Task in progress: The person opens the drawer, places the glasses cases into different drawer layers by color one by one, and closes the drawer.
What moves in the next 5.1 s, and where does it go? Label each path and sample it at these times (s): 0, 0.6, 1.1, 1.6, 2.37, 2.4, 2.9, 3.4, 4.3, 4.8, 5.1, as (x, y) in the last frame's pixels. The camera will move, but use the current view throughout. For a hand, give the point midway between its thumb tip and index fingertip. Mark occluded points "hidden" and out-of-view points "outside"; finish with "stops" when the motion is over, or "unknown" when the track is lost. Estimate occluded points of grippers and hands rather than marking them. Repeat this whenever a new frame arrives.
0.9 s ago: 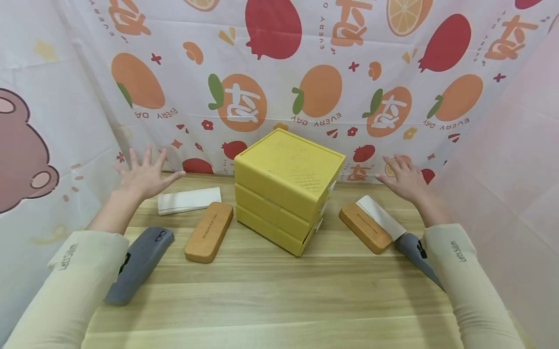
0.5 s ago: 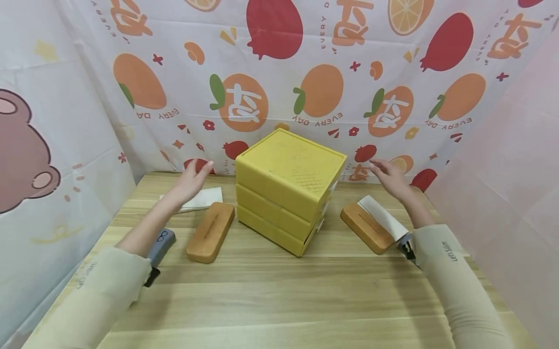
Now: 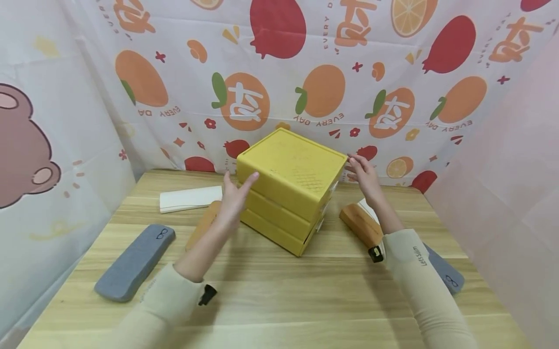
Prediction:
yellow drawer with white handle: (333, 189) (333, 189) (332, 189) (328, 190) (328, 190) (327, 190) (325, 192) (326, 192) (321, 193) stops
left hand: (226, 172) (268, 202) (269, 201) (265, 196) (270, 196) (270, 196) (266, 193) (267, 194) (263, 192) stops
right hand: (335, 156) (330, 158) (330, 158) (330, 160) (328, 158) (328, 158) (330, 161) (330, 159) (330, 162) (330, 164) (327, 173)

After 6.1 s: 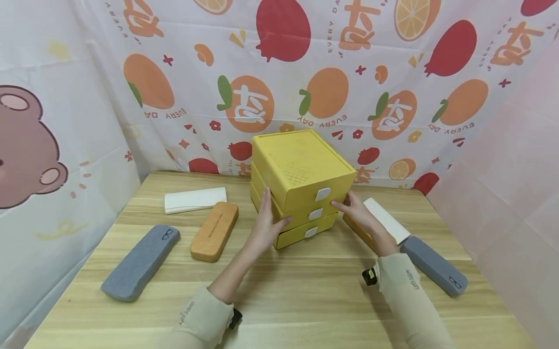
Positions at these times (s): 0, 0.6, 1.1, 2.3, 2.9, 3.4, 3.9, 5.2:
yellow drawer with white handle: (321, 194) (317, 195) (309, 194) (301, 188) (302, 186) stops
left hand: (264, 202) (259, 199) (254, 196) (247, 190) (249, 188) (249, 188) (250, 188) (248, 165)

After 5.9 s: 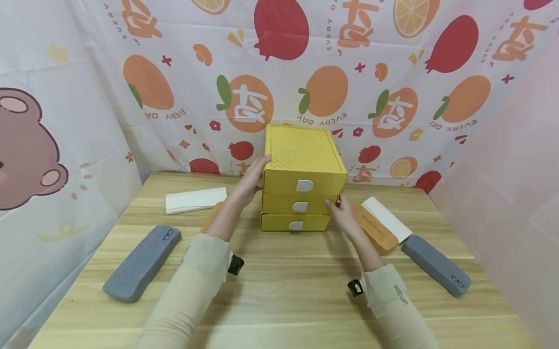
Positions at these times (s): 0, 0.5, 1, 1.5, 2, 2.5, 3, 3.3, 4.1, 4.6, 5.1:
yellow drawer with white handle: (305, 184) (305, 184) (305, 184) (305, 184) (304, 184) (305, 184) (305, 185) (305, 188) (306, 193) (307, 196) (308, 201)
right hand: (314, 194) (320, 188) (311, 185) (282, 190) (282, 188) (283, 189) (283, 191) (284, 194) (285, 205) (286, 210) (287, 218)

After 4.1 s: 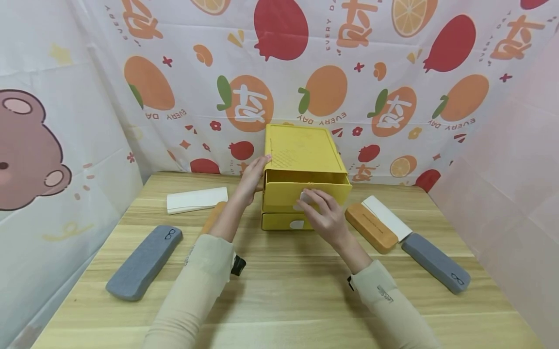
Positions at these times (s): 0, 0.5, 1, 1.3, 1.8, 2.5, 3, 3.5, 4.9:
yellow drawer with white handle: (307, 192) (307, 195) (307, 200) (308, 203) (309, 206) (310, 210) (310, 214) (309, 216) (310, 220)
right hand: (286, 203) (286, 208) (288, 216) (288, 221) (288, 226) (290, 232) (289, 238) (288, 243) (288, 252)

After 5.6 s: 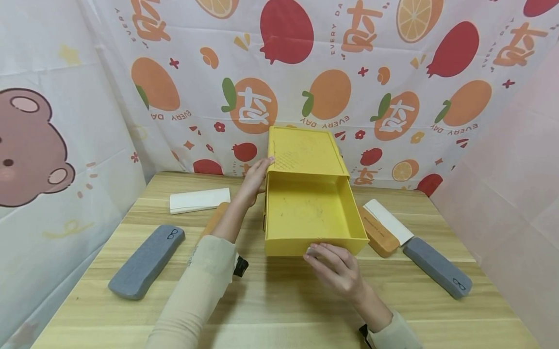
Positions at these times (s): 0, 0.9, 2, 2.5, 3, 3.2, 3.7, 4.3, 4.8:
right hand: (293, 259) (292, 264) (293, 267) (312, 260) (353, 228) (363, 216) (363, 204) (356, 220) (354, 226)

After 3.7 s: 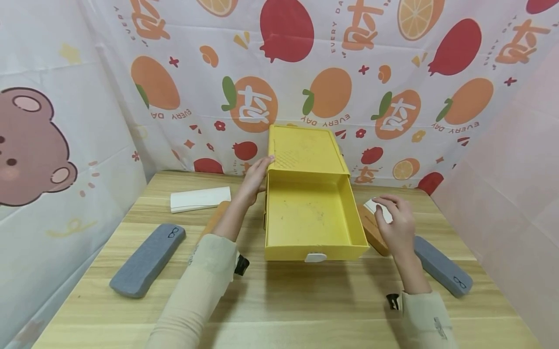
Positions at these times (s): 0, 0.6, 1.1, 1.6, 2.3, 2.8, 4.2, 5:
orange-brown glasses case: (373, 231) (373, 231) (370, 228) (371, 229) (370, 229) (372, 228) (383, 196) hidden
right hand: (363, 203) (356, 218) (354, 225) (353, 228) (353, 226) (354, 223) (372, 190) (340, 190)

